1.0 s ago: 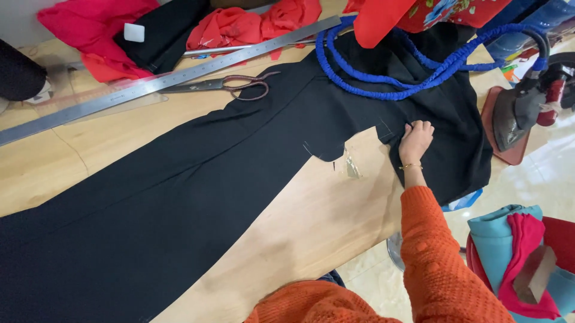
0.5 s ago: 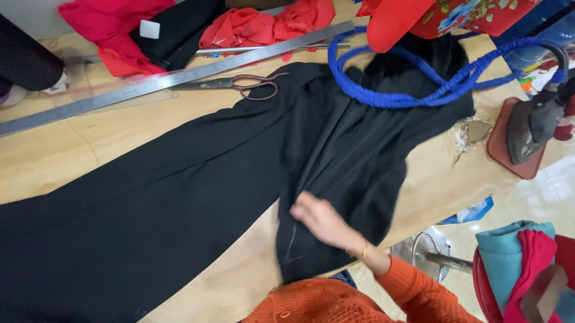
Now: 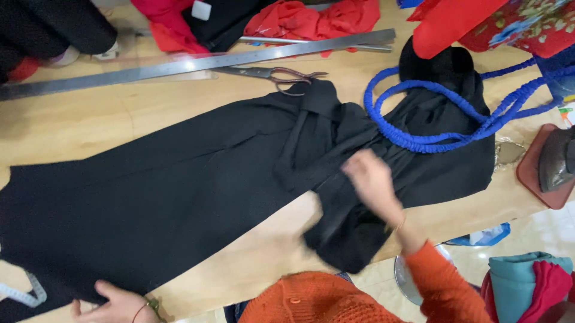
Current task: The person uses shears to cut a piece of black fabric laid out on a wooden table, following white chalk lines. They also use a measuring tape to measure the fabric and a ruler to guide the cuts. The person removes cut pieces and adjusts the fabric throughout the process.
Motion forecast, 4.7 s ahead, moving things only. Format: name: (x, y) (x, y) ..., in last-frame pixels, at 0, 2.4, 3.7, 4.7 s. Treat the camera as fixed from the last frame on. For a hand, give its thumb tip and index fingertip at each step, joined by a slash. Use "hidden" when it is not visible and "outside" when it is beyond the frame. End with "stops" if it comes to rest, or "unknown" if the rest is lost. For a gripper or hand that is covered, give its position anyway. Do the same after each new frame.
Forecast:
black fabric: (247, 175) outside (110, 222) (141, 189)
left hand: (99, 288)/(77, 304) (12, 232)/outside (283, 216)/(279, 216) (274, 205)/(271, 198)
right hand: (344, 171)/(348, 171) (82, 230)/(70, 220) (251, 168)/(244, 154) (431, 151)/(423, 148)

